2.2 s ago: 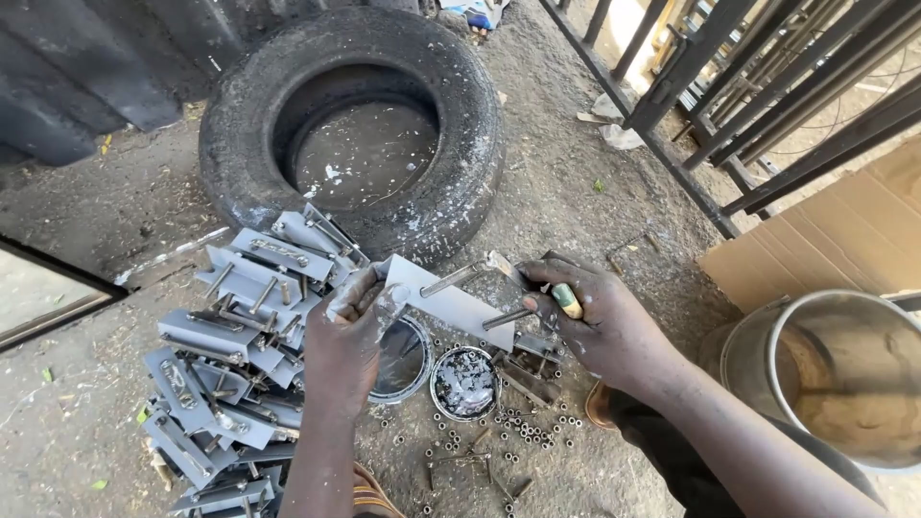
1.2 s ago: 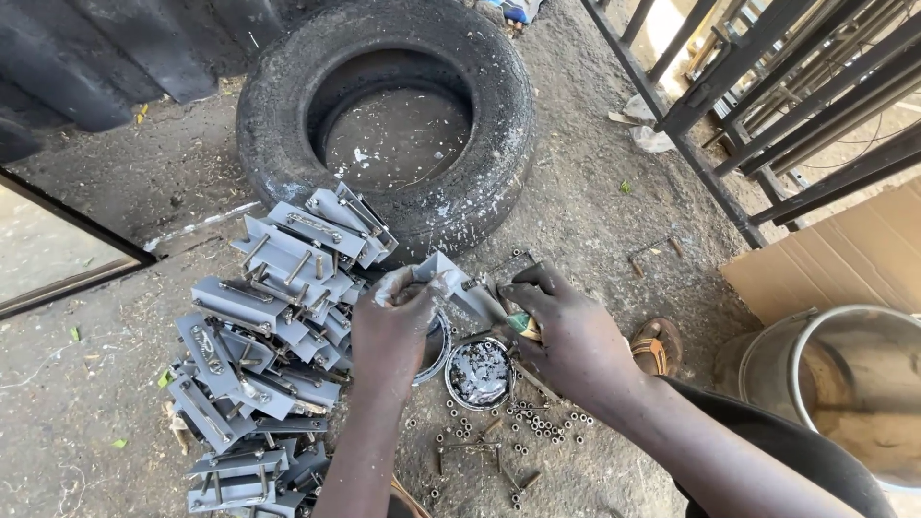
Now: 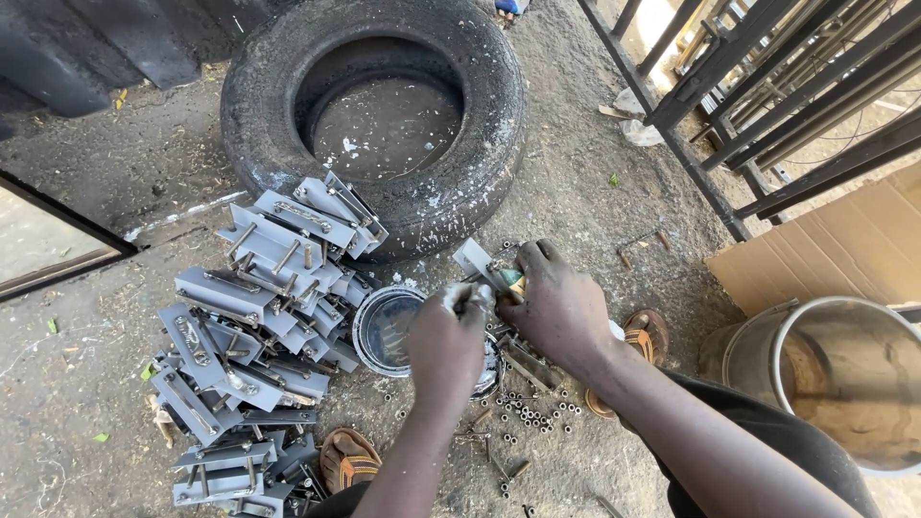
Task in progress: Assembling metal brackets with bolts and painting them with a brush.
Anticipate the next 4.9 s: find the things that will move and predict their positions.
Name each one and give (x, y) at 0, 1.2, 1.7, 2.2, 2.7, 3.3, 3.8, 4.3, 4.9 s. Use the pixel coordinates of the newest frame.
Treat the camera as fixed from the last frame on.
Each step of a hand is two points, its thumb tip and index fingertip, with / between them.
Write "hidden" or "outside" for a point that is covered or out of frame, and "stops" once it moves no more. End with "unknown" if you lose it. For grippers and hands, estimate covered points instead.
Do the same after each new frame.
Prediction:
grey painted angle bracket: (481, 270) (432, 282) (386, 236) (395, 266) (401, 284) (407, 281) (400, 284) (401, 282) (418, 284)
steel bar with two bolts: (468, 439) (468, 439) (468, 439) (451, 436) (532, 258) (491, 269) (476, 270) (477, 272) (460, 283)
paintbrush with green-tipped handle: (515, 285) (526, 274) (520, 428) (475, 438) (614, 327) (532, 360) (526, 358) (526, 358) (512, 363)
left hand: (488, 302)/(484, 300) (431, 295)/(418, 291) (386, 248)/(373, 240) (376, 295)/(394, 262) (376, 268)/(378, 266) (377, 267)/(380, 269) (374, 274)/(381, 270) (374, 267)/(382, 269) (394, 268)/(398, 266)
right hand: (505, 305)/(521, 280) (501, 297)/(507, 291) (481, 428)/(484, 416) (482, 453)/(474, 441) (570, 280)/(560, 286) (495, 289)/(486, 290) (485, 285)/(482, 284) (487, 285)/(481, 283) (472, 302)/(467, 304)

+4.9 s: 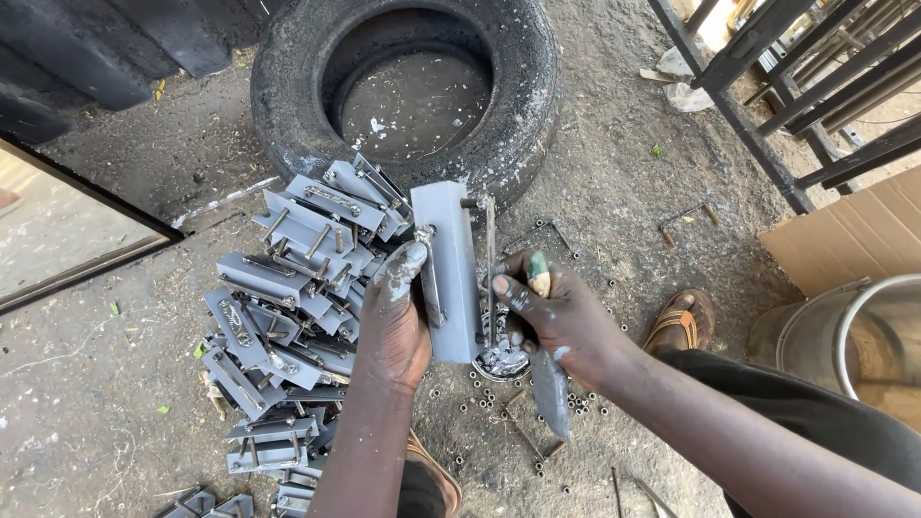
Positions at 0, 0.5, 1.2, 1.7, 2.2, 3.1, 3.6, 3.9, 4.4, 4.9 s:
grey painted angle bracket: (446, 270) (462, 275) (476, 291) (298, 304) (246, 312) (238, 317) stops
steel bar with two bolts: (489, 270) (489, 278) (484, 295) (308, 309) (251, 312) (242, 314) stops
paintbrush with green-tipped handle: (545, 350) (550, 347) (528, 299) (519, 290) (527, 270) (550, 312) (556, 322) (605, 311) (596, 349) (540, 272)
unpainted steel angle bracket: (559, 310) (559, 310) (559, 310) (559, 310) (559, 310) (559, 310) (549, 312) (555, 281) (495, 301) (480, 276)
steel bar with two bolts: (562, 306) (562, 306) (562, 306) (562, 306) (562, 306) (562, 306) (551, 310) (559, 267) (531, 292) (455, 279)
left hand: (422, 253)/(426, 251) (439, 259)/(444, 250) (470, 270)/(431, 271) (302, 300)/(305, 305) (236, 320)/(229, 337) (500, 377)/(478, 351) (505, 344)/(486, 325) (501, 304)/(480, 288) (479, 231)/(494, 252) (476, 219)/(447, 256)
right hand: (503, 287)/(498, 289) (490, 283)/(489, 283) (491, 311)/(497, 289) (489, 296)/(491, 281) (513, 278)/(509, 265) (579, 331)/(582, 327) (564, 342)/(567, 334) (578, 265)/(575, 268) (559, 271)/(553, 259) (541, 265)/(539, 275)

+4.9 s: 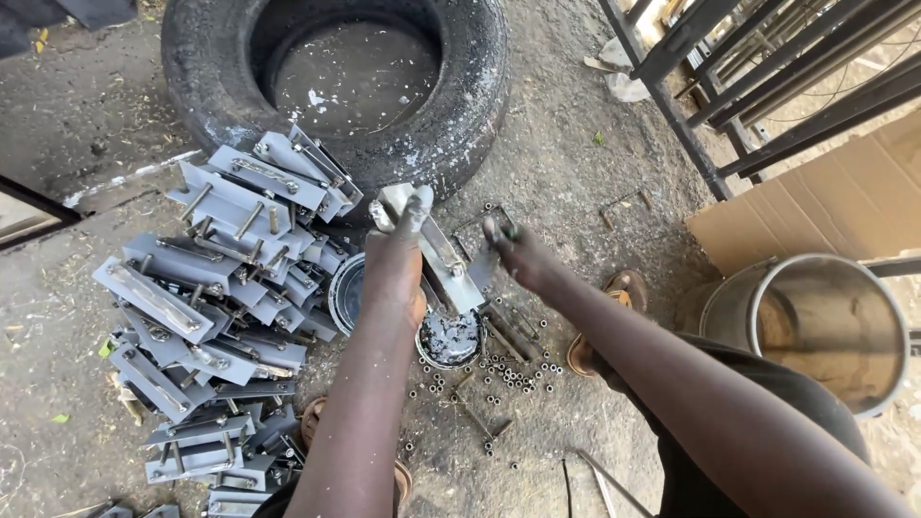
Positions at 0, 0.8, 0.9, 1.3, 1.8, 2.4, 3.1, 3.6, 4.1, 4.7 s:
paintbrush with green-tipped handle: (489, 252) (470, 335) stops
unpainted steel angle bracket: (433, 249) (431, 250) (441, 246) (454, 266) (406, 255) (421, 258) (433, 246) (440, 249) (448, 248) (398, 242)
steel bar with two bolts: (407, 252) (405, 234) (417, 228) (451, 252) (411, 250) (422, 255) (430, 243) (435, 250) (440, 248) (396, 237)
small steel nut: hidden hidden hidden hidden (454, 200) (474, 206) (483, 190) (492, 207) (497, 199) hidden
small steel nut: hidden hidden hidden (496, 290) (473, 270) (488, 282) (499, 267) (503, 283) (510, 279) hidden
left hand: (427, 193)/(395, 234) (435, 206)/(382, 227) (443, 208)/(411, 216) (451, 210)/(437, 220) (378, 207)/(397, 221) (407, 195)/(383, 211) (404, 191)/(430, 210) (415, 185)/(434, 205) (417, 200)/(441, 220) (357, 207)/(381, 202)
right hand: (489, 246)/(488, 256) (497, 220)/(497, 214) (485, 196)/(477, 195) (470, 212)/(461, 212) (452, 229)/(463, 218) (477, 209)/(471, 166) (477, 200)/(456, 182) (495, 190)/(475, 187) (495, 178)/(460, 189) (451, 234)/(443, 234)

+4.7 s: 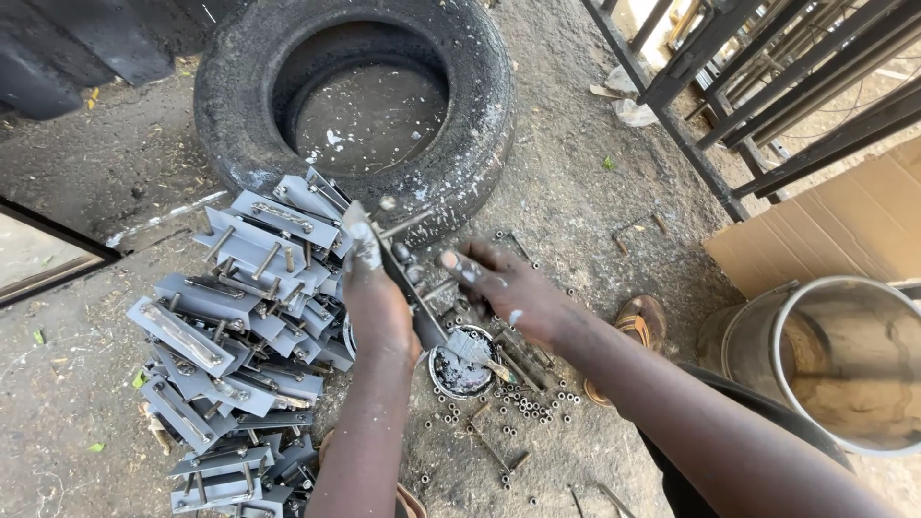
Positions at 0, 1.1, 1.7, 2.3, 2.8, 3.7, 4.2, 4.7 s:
unpainted steel angle bracket: (396, 276) (363, 270) (373, 266) (377, 267) (374, 281) (379, 275) (369, 276) (383, 277)
steel bar with two bolts: (400, 268) (368, 258) (376, 256) (380, 256) (370, 264) (371, 256) (366, 258) (378, 259)
left hand: (361, 242)/(384, 236) (332, 233)/(362, 237) (335, 222)/(373, 228) (343, 218)/(377, 232) (327, 261)/(357, 259) (328, 252)/(355, 252) (336, 250)/(354, 242) (330, 251)/(333, 258)
right hand: (450, 265)/(444, 264) (450, 262)/(431, 251) (451, 255)/(435, 248) (444, 241)/(434, 245) (413, 286)/(432, 232) (425, 276)/(443, 262) (424, 281)/(428, 279) (453, 299)/(434, 277)

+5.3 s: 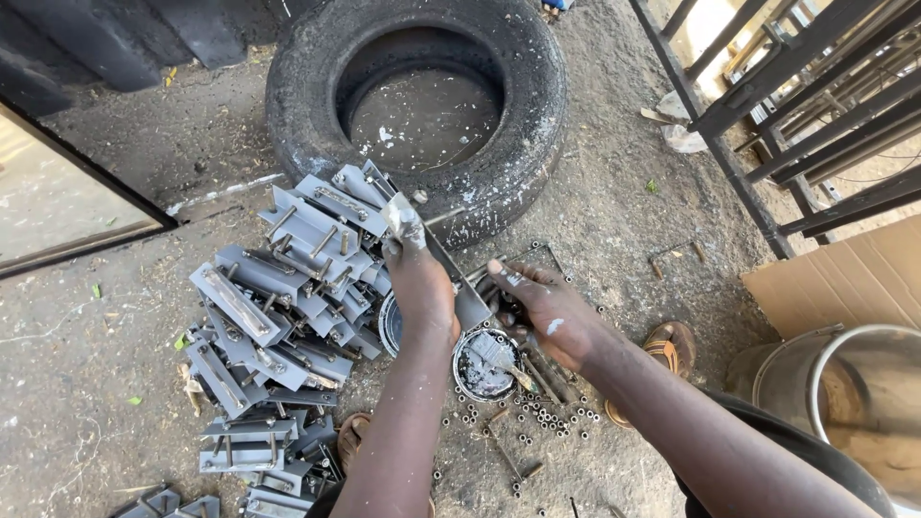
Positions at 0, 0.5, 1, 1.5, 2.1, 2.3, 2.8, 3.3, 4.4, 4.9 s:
unpainted steel angle bracket: (442, 263) (499, 293) (484, 301) (481, 295) (486, 295) (476, 292) (490, 296) (492, 294) (470, 270) (474, 250)
steel bar with two bolts: (443, 256) (514, 291) (496, 297) (493, 291) (499, 293) (490, 288) (504, 294) (508, 293) (506, 262) (520, 254)
left hand: (407, 225)/(409, 223) (499, 245)/(514, 266) (492, 241)/(508, 271) (495, 244)/(506, 271) (495, 244)/(504, 275) (488, 236)/(499, 269) (506, 234)/(509, 250) (509, 232)/(515, 254) (465, 240)/(451, 230) (456, 235)/(463, 235)
right hand: (495, 270)/(490, 290) (531, 233)/(528, 226) (564, 240)/(561, 210) (532, 257)/(533, 219) (521, 245)/(511, 226) (528, 239)/(517, 216) (525, 242)/(509, 230) (524, 246)/(508, 232) (510, 280)/(514, 284) (503, 264)/(500, 275)

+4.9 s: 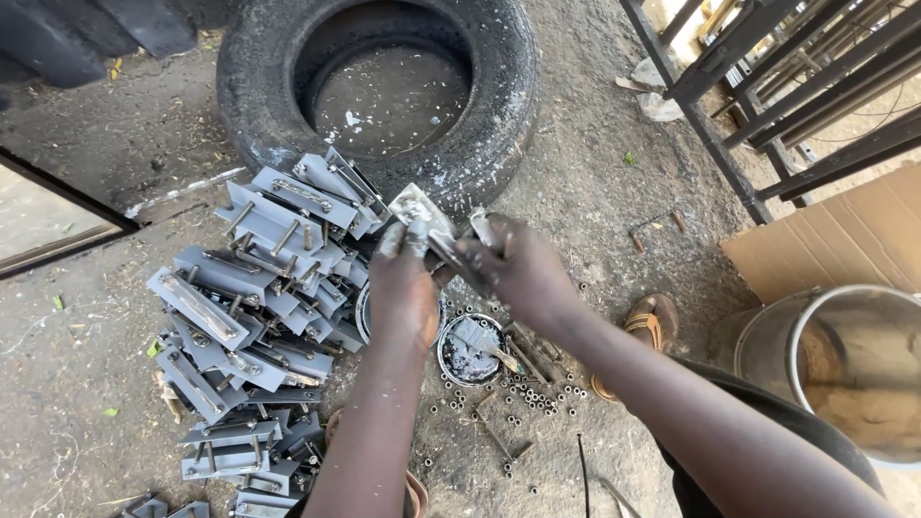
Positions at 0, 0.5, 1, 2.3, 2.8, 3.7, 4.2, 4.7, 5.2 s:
paintbrush with green-tipped handle: (492, 347) (492, 347) (492, 347) (492, 347) (492, 347) (490, 356) (485, 349) (474, 299) (388, 298)
unpainted steel angle bracket: (439, 237) (454, 228) (411, 212) (517, 207) (430, 185) (352, 179) (354, 177) (291, 178) (242, 186)
steel bar with two bolts: (486, 239) (490, 239) (487, 244) (524, 229) (512, 282) (503, 429) stops
left hand: (419, 223)/(428, 222) (446, 226)/(449, 210) (408, 229)/(392, 206) (443, 231)/(473, 257) (387, 228)/(404, 235) (319, 222)/(328, 217) (312, 223)/(323, 208) (247, 232)/(262, 216) (212, 228)/(227, 214)
right hand: (470, 250)/(469, 263) (463, 259)/(469, 263) (461, 265)/(470, 278) (549, 184)/(551, 202) (511, 276)/(504, 285) (492, 373)/(502, 360) (493, 362)/(496, 347) (501, 263)/(498, 276) (391, 300)/(408, 302)

